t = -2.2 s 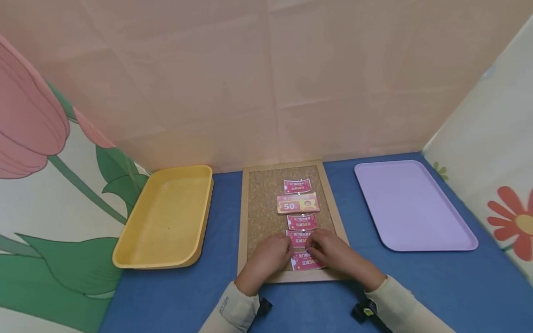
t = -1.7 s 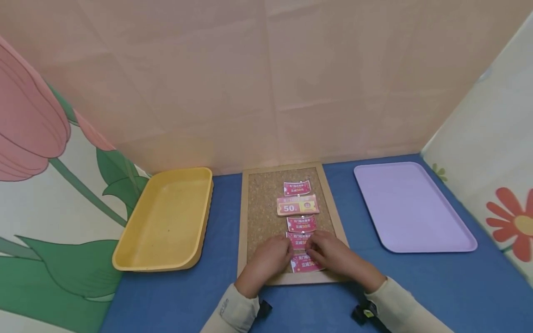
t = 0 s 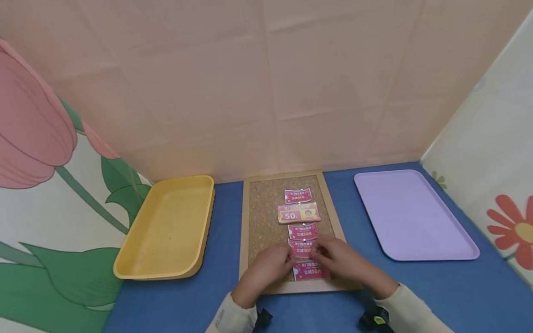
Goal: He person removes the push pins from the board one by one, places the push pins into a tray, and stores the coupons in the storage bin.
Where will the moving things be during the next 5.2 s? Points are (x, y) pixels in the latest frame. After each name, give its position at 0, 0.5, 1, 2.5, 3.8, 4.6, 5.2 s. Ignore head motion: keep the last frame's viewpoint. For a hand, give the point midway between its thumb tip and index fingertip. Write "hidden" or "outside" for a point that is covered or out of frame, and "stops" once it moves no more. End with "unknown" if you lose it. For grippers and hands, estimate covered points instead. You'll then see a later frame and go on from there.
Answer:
small pink coupon: (309, 270) (296, 254) (243, 219) (175, 222) (194, 239) stops
silver push pin: (311, 255) (328, 236) (350, 218) (386, 220) hidden (384, 223) (384, 223)
left hand: (304, 263) (291, 248) (235, 223) (172, 238) (200, 219) (264, 212) (281, 212)
right hand: (322, 256) (339, 236) (361, 219) (397, 219) (378, 211) (336, 210) (323, 218)

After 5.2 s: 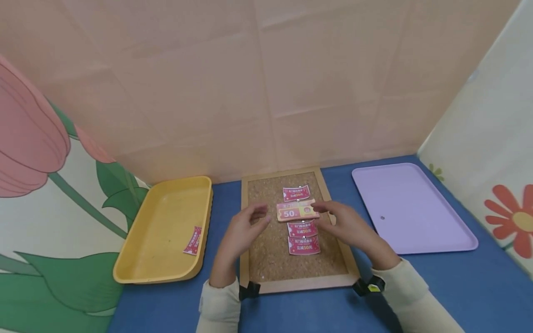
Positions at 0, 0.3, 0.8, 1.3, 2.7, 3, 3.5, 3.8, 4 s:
left hand: (280, 211) (289, 222) (290, 224) (296, 235) (302, 241) stops
right hand: (322, 215) (315, 222) (312, 229) (314, 233) (313, 238) stops

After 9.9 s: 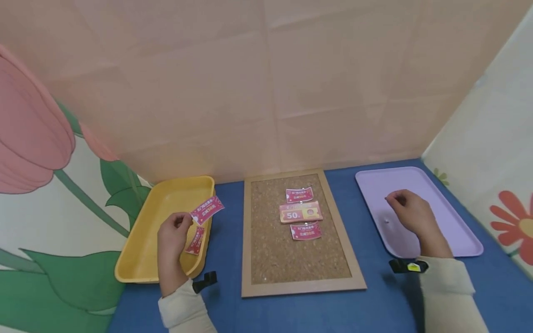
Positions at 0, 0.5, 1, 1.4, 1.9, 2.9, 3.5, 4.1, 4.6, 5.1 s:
small pink coupon: (207, 210) (183, 223) (179, 231) (184, 246) stops
silver push pin: (386, 198) (390, 205) (392, 207) (390, 213) stops
left hand: (198, 215) (174, 230) (170, 236) (167, 233) (202, 208) (285, 215) (300, 213) (304, 220) (303, 224) (303, 225)
right hand: (399, 197) (404, 204) (405, 207) (412, 204) (395, 195) (339, 203) (314, 212) (317, 218) (317, 221) (317, 223)

